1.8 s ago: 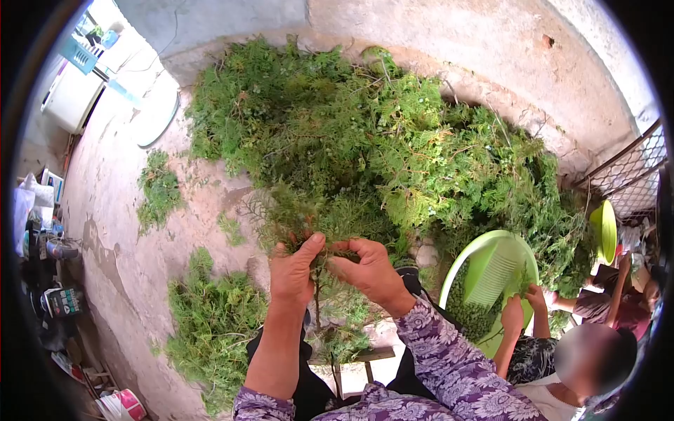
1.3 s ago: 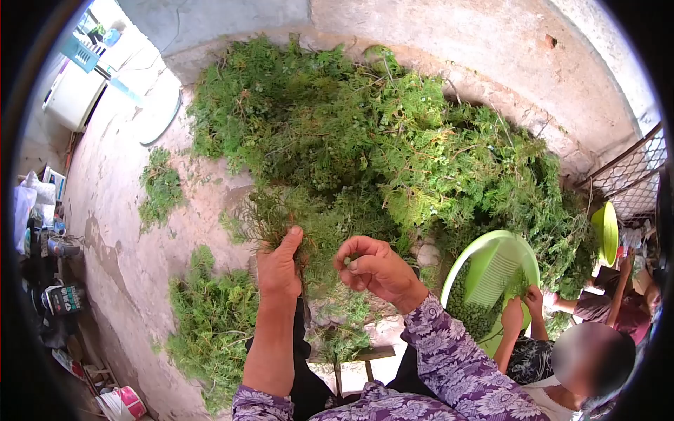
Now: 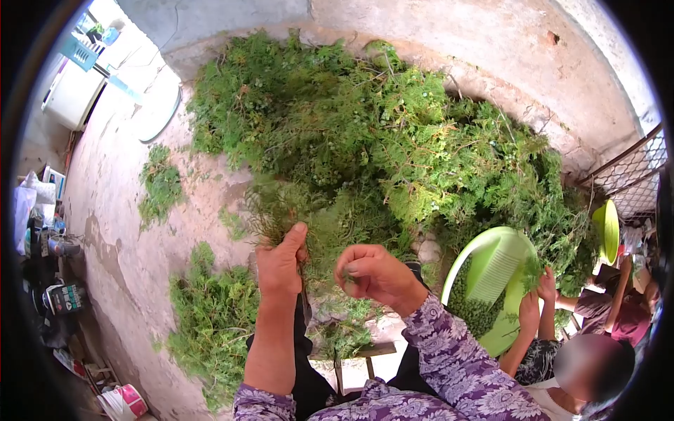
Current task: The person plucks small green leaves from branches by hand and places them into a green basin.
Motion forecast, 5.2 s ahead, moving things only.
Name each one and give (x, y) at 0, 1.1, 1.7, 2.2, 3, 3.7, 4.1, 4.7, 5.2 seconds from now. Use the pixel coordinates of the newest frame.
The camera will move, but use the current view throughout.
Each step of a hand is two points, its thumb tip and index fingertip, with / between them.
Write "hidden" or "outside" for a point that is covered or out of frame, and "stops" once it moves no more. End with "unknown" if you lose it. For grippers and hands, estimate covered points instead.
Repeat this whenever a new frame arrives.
leafy green cypress branch: (295, 226) (303, 225) (316, 229) (315, 229) (304, 233) (318, 232) stops
handful of small green cones: (350, 277) hidden hidden hidden (379, 233) hidden hidden hidden hidden
left hand: (300, 225)/(293, 223) (314, 228)/(306, 222) (322, 238)/(322, 233) (327, 237)/(325, 234) (305, 241)/(304, 238) (326, 245)/(322, 237) (328, 248)/(324, 240) (322, 251)/(319, 241) (330, 251)/(326, 238)
right hand: (348, 265)/(343, 266) (331, 256)/(329, 250) (353, 227)/(346, 212) (344, 233)/(338, 230) (374, 212)/(368, 218) (344, 247)/(337, 230) (350, 230)/(349, 222) (348, 234)/(341, 229) (344, 241)/(344, 236)

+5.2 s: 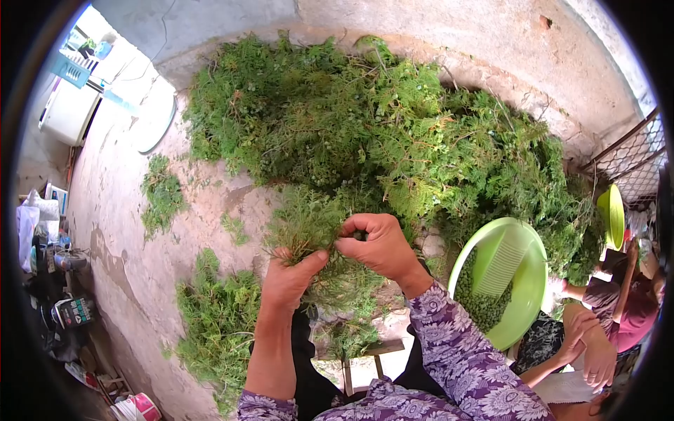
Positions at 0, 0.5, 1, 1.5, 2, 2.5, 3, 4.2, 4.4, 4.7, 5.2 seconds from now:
leafy green cypress branch: (310, 236) (306, 240) (308, 241) (302, 236) (295, 233) (300, 233) (312, 239) (326, 240) (325, 239) (305, 227) (314, 222)
handful of small green cones: hidden hidden hidden (364, 229) (371, 227) (377, 224) (384, 221) (397, 212) (399, 223) (380, 224) hidden
left hand: (325, 254)/(321, 240) (317, 256)/(312, 246) (318, 260)/(318, 248) (310, 249)/(305, 241) (295, 242)/(292, 236) (304, 244)/(299, 238) (322, 253)/(321, 247) (325, 255)/(330, 257) (322, 251)/(326, 251) (304, 233)/(304, 236) (329, 232)/(320, 223)
right hand: (338, 243)/(339, 238) (355, 222)/(347, 224) (334, 257)/(328, 255) (367, 218)/(358, 218) (339, 241)/(331, 234) (338, 248)/(337, 240) (378, 204)/(373, 206) (403, 189)/(395, 192) (397, 195)/(390, 208) (393, 187)/(360, 212) (352, 241)/(345, 242)

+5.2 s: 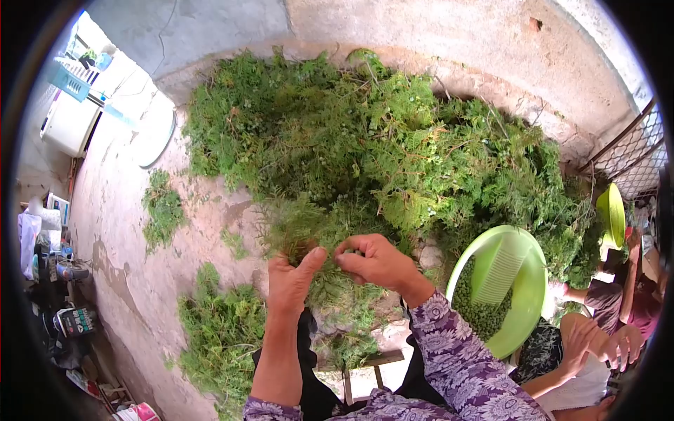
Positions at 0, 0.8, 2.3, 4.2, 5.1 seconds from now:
leafy green cypress branch: (304, 240) (307, 243) (317, 246) (263, 296) (299, 268)
left hand: (318, 249)/(311, 240) (321, 257)/(318, 260) (320, 267)/(314, 264) (243, 277)/(254, 298) (273, 249)/(283, 260)
right hand: (341, 258)/(335, 258) (368, 252)/(356, 251) (352, 248)/(351, 247) (504, 293)/(506, 296) (317, 263)/(309, 243)

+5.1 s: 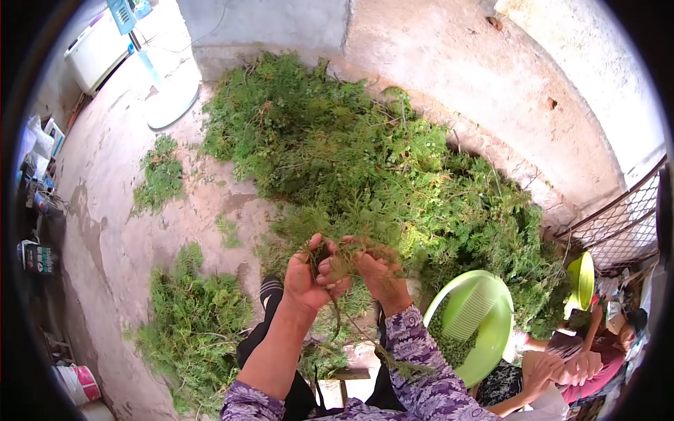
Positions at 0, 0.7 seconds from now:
leafy green cypress branch: (337, 258) (358, 251)
left hand: (313, 237)/(327, 247) (323, 232)/(339, 234)
right hand: (355, 256)/(348, 239) (378, 253)/(364, 234)

